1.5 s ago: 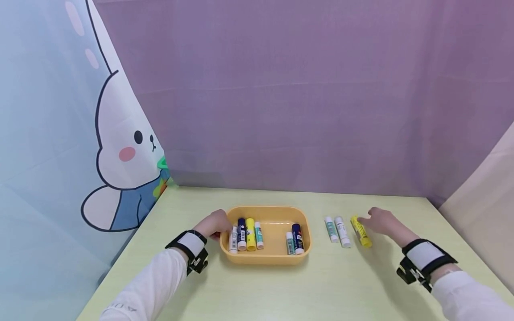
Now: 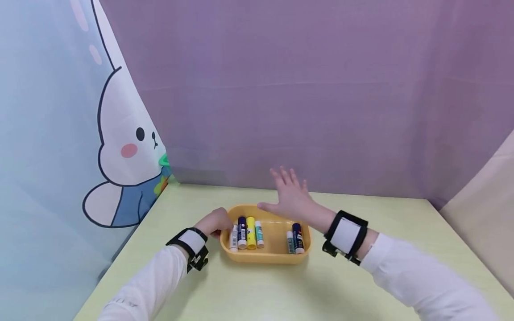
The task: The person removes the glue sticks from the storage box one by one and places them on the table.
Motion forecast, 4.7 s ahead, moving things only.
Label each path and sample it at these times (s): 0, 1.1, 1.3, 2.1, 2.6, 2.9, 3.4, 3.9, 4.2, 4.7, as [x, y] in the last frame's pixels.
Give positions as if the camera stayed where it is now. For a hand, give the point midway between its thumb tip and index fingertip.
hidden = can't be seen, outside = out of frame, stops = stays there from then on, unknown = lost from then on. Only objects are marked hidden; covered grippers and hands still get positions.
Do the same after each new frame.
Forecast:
white and teal glue stick: [259, 235] hidden hidden hidden hidden [258, 231] [262, 233] [272, 222] [281, 214] [307, 195]

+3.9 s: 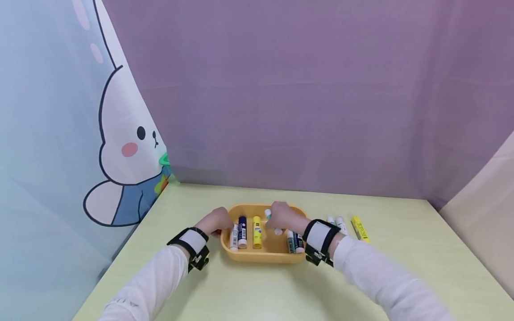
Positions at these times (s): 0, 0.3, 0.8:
white and teal glue stick: [272, 221] [281, 213] [307, 194]
right hand: [268, 224] [276, 215] [299, 194]

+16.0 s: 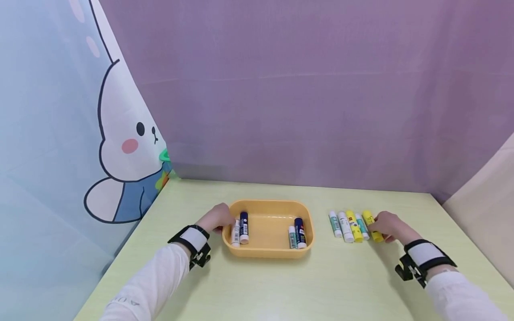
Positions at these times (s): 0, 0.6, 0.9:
right hand: [373, 227] [364, 203] [349, 183]

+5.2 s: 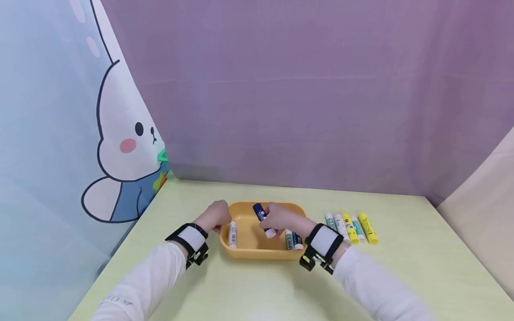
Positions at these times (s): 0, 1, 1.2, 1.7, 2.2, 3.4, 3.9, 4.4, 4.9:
navy blue glue stick: [264, 220] [334, 208] [339, 217] [343, 241] [340, 259] stops
right hand: [260, 223] [331, 212] [338, 221] [341, 245] [339, 262] [337, 261] [336, 260] [338, 257] [335, 217]

